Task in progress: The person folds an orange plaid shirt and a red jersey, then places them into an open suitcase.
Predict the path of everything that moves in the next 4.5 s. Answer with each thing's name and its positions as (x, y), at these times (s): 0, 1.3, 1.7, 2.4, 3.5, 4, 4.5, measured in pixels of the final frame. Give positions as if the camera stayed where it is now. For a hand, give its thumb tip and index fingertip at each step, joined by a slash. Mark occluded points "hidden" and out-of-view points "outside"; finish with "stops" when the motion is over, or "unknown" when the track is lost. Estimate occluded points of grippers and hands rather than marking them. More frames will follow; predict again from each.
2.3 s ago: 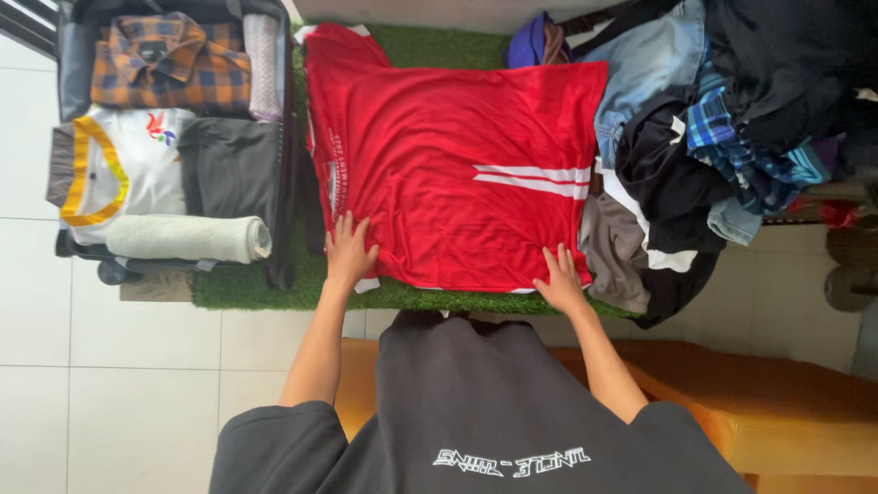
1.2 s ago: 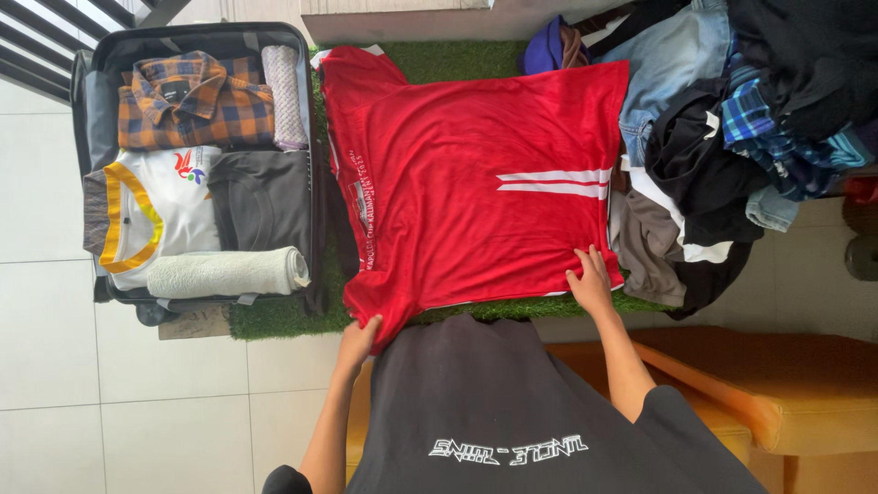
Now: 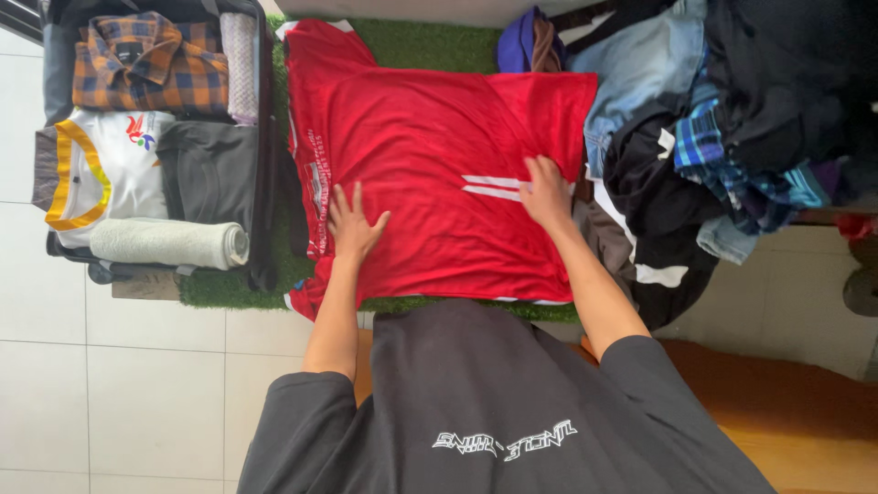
red jersey with white stripes: (439, 182) (432, 166) (441, 172) (444, 178) (455, 182) (450, 180) (449, 187)
left hand: (388, 215)/(356, 182) (357, 107)/(340, 91) (356, 80)/(345, 73) (403, 130)/(394, 98) (452, 228)/(455, 202) (341, 289)/(324, 273) (319, 310)/(315, 309)
right hand: (525, 181)/(532, 156) (357, 50)/(363, 43) (382, 53)/(389, 49) (571, 86)/(582, 69) (574, 267)/(584, 257) (575, 277)/(599, 256) (578, 293)/(585, 287)

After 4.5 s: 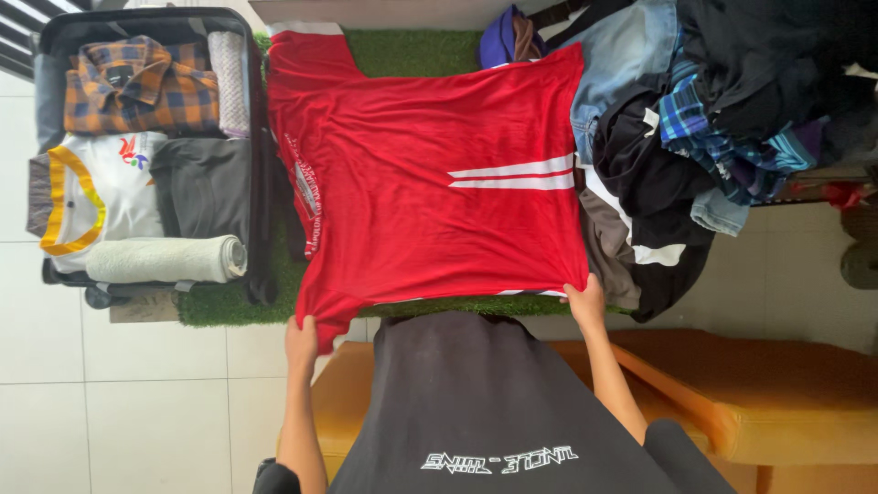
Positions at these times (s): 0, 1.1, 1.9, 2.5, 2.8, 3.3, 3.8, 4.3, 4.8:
red jersey with white stripes: (434, 187) (430, 166) (435, 214) (448, 208) (434, 201) (432, 185) (425, 135) (423, 154) (427, 181)
left hand: (311, 315)/(308, 315) (325, 249)/(298, 246) (277, 308)/(265, 304) (335, 294)/(319, 269) (337, 255)/(309, 227) (366, 109)/(336, 79) (302, 27)/(295, 14) (389, 184)/(370, 149) (453, 239)/(451, 212)
right hand: (566, 283)/(573, 278) (556, 228)/(572, 226) (599, 291)/(609, 287) (569, 231)/(570, 223) (540, 172)/(543, 145) (548, 94)/(551, 85) (570, 53)/(566, 37) (523, 156)/(520, 131) (554, 222)/(568, 197)

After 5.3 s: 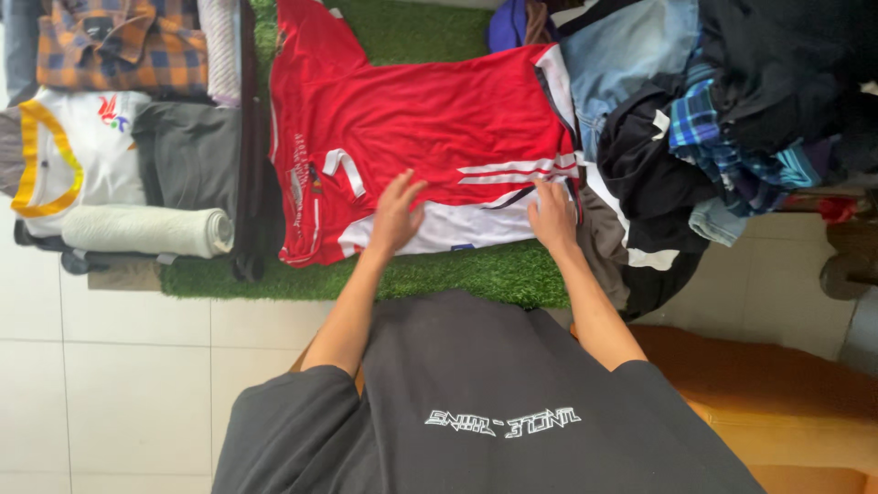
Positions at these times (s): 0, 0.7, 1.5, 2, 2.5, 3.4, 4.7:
red jersey with white stripes: (423, 158) (417, 145) (421, 150) (420, 200) (430, 184) (433, 174) (405, 178)
left hand: (422, 207)/(422, 182) (343, 175)/(330, 156) (311, 247)/(316, 234) (319, 270)/(310, 253) (320, 245)/(305, 211) (363, 122)/(340, 79) (302, 256)/(293, 220)
right hand: (532, 205)/(536, 181) (532, 190)/(544, 173) (578, 237)/(571, 239) (564, 272)/(575, 267) (525, 164)/(548, 149) (557, 130)/(575, 113) (376, 213)/(378, 197)

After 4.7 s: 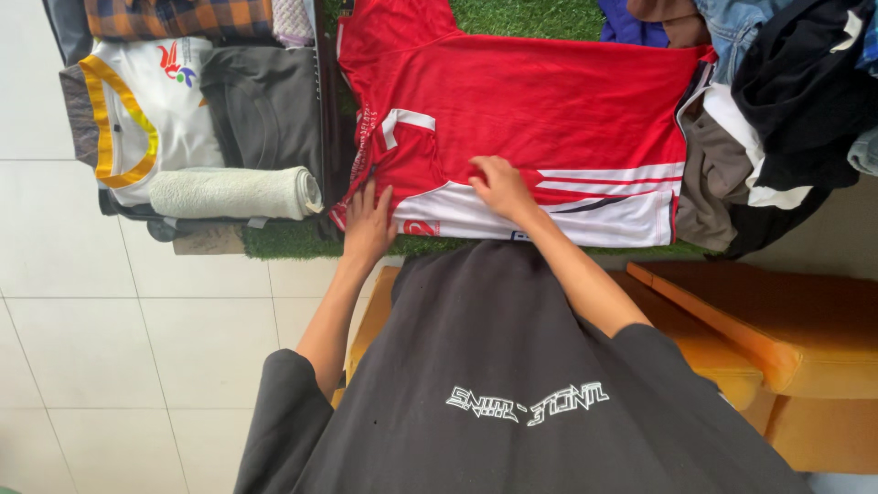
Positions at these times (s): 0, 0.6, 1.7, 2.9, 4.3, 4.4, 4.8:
red jersey with white stripes: (510, 137) (524, 152) (515, 156) (529, 131) (533, 115) (532, 117) (524, 110)
left hand: (397, 225)/(389, 186) (425, 228)/(427, 207) (600, 243)/(598, 195) (422, 171)/(406, 124) (451, 109)/(435, 77) (447, 85)/(428, 60) outside
right hand: (475, 177)/(476, 159) (591, 199)/(596, 186) (677, 216)/(691, 213) (464, 135)/(481, 107) (623, 78)/(625, 70) (654, 70)/(668, 54) (672, 41)/(691, 28)

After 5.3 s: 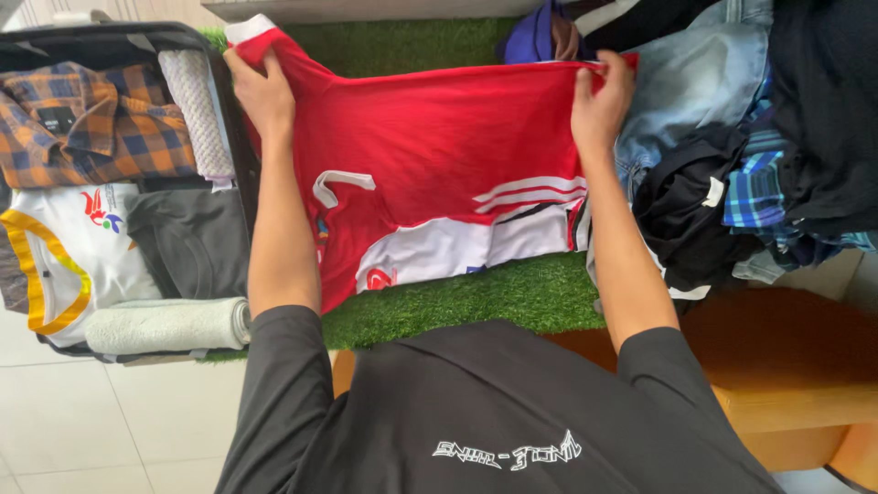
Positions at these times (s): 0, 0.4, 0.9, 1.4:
red jersey with white stripes: (439, 176) (443, 185) (434, 202) (427, 210)
left hand: (268, 52)/(245, 48) (398, 194)/(388, 176) (359, 291)/(341, 270) (374, 293)/(354, 269)
right hand: (585, 69)/(601, 52) (582, 204)/(596, 195) (584, 243)/(592, 241) (538, 281)/(545, 260)

